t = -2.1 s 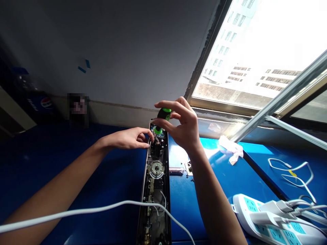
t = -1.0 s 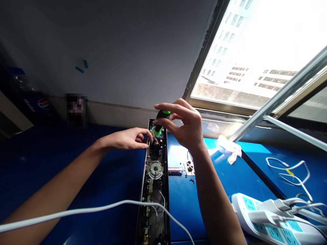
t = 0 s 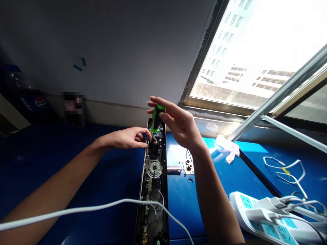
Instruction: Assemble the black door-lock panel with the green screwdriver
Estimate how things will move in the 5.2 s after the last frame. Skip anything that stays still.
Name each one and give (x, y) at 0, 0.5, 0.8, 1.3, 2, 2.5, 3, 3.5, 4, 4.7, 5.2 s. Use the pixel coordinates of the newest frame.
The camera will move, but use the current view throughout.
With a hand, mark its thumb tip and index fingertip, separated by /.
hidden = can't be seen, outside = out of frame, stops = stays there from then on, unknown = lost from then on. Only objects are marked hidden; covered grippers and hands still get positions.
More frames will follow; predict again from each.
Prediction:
green and black screwdriver: (156, 123) (157, 124) (153, 125) (151, 125) (190, 126) (187, 138) (192, 128) (180, 117) (183, 114) (176, 123) (170, 124)
left hand: (151, 148)/(153, 141) (151, 147)/(153, 141) (150, 149)/(153, 140) (152, 150)/(157, 137) (154, 139)/(152, 132) (175, 159)/(177, 160) (159, 154)/(165, 147) (157, 152)/(159, 150) (159, 150)/(160, 151) (156, 147)/(160, 146) (156, 149)/(159, 147)
right hand: (162, 116)/(148, 99) (152, 121)/(149, 106) (152, 122)/(143, 105) (155, 128)/(140, 109) (185, 125)/(184, 106) (184, 138)/(184, 127) (187, 125)/(190, 108) (176, 110)/(184, 95) (180, 107)/(192, 83) (172, 125)/(173, 108) (162, 129)/(161, 111)

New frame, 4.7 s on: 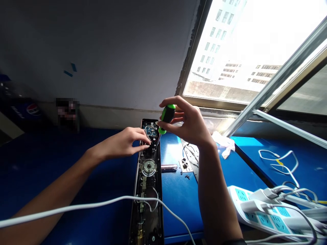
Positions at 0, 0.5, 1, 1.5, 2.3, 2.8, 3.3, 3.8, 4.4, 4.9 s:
green and black screwdriver: (165, 123) (159, 124) (158, 127) stops
left hand: (149, 148)/(153, 146) (149, 149)/(153, 147) (147, 148)/(151, 147) (146, 150)/(142, 151) stops
right hand: (161, 124)/(161, 108) (152, 129)/(150, 112) (153, 123)/(147, 110) (162, 119)/(150, 107) (159, 123)/(151, 109) (160, 122)/(154, 110) (163, 116)/(151, 103) (159, 123)/(151, 110) (159, 121)/(150, 107) (157, 123)/(147, 109)

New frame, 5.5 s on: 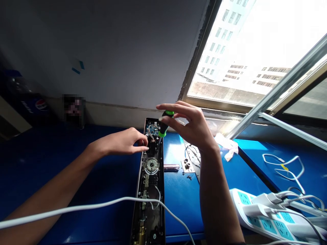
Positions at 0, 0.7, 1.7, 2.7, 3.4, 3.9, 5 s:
green and black screwdriver: (164, 127) (162, 128) (166, 127) (166, 121) (181, 134) (192, 139) (169, 111)
black door-lock panel: (151, 178) (151, 178) (150, 178) (150, 167) stops
left hand: (149, 149)/(147, 151) (148, 150)/(151, 140) (152, 151)/(149, 144) (149, 140)/(146, 135) (153, 133)/(151, 134) (173, 166)/(172, 162) (154, 147)/(154, 141)
right hand: (162, 121)/(156, 108) (163, 125)/(152, 112) (161, 133)/(160, 119) (165, 124)/(161, 113) (178, 132)/(181, 128) (190, 133)/(192, 127) (166, 100)/(168, 91)

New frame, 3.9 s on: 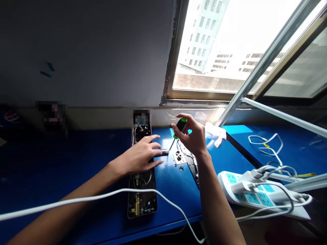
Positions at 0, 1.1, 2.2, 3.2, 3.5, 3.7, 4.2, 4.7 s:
green and black screwdriver: (177, 132) (147, 107) (158, 109) (156, 108) (159, 109) (153, 106) (147, 102) (140, 107)
left hand: (163, 161)/(163, 157) (140, 145)/(141, 139) (138, 141)/(144, 134) (138, 143)/(144, 134) (139, 142)/(144, 133) (139, 140)/(144, 128) (133, 127)/(135, 119) (136, 144)/(137, 131)
right hand: (175, 126)/(177, 119) (142, 95)/(143, 86) (156, 95)/(161, 93) (150, 97)/(157, 90) (152, 94)/(163, 96) (148, 100)/(155, 85) (142, 101)/(151, 79) (138, 109)/(138, 81)

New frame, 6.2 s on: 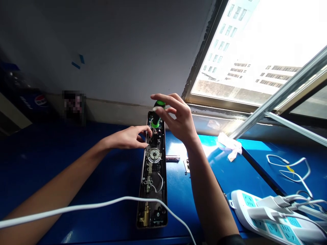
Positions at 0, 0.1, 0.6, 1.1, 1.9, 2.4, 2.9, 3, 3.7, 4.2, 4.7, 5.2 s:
green and black screwdriver: (157, 117) (156, 116) (158, 118) (155, 117) (156, 118) (159, 119) (157, 118) (156, 119) (153, 119) (171, 111) (179, 140) (174, 162)
left hand: (150, 146)/(153, 138) (150, 146)/(152, 138) (151, 147)/(153, 138) (151, 147)/(154, 137) (150, 147)/(154, 138) (151, 146)/(154, 136) (150, 147)/(154, 137) (150, 147)/(154, 137) (151, 146)/(154, 135) (152, 146)/(152, 136) (164, 143)/(163, 138) (174, 157)/(174, 153)
right hand: (156, 110)/(151, 98) (161, 106)/(150, 92) (154, 112)/(151, 100) (160, 108)/(149, 97) (159, 109)/(149, 97) (155, 112)/(151, 102) (163, 108)/(150, 97) (160, 109)/(149, 99) (157, 121)/(144, 107) (170, 112)/(165, 88) (175, 141)/(176, 136) (173, 160)/(171, 155)

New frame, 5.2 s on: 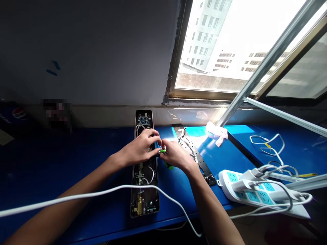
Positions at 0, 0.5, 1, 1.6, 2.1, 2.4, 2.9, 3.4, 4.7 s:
green and black screwdriver: (166, 155) (166, 162) (162, 163) (162, 163) (162, 163) (162, 163) (162, 163) (159, 160) (190, 135)
left hand: (162, 150)/(162, 147) (163, 152)/(165, 150) (166, 155)/(170, 153) (142, 133)/(145, 129) (134, 141)/(140, 136) (133, 142)/(139, 137) (137, 146)/(143, 141) (143, 149)/(150, 144) (166, 155)/(169, 158)
right hand: (164, 154)/(161, 149) (163, 153)/(164, 151) (183, 154)/(178, 152) (154, 138)/(149, 137) (148, 148)/(142, 152) (147, 152)/(142, 152) (146, 146)/(145, 147) (158, 163)/(161, 162) (188, 129)/(193, 122)

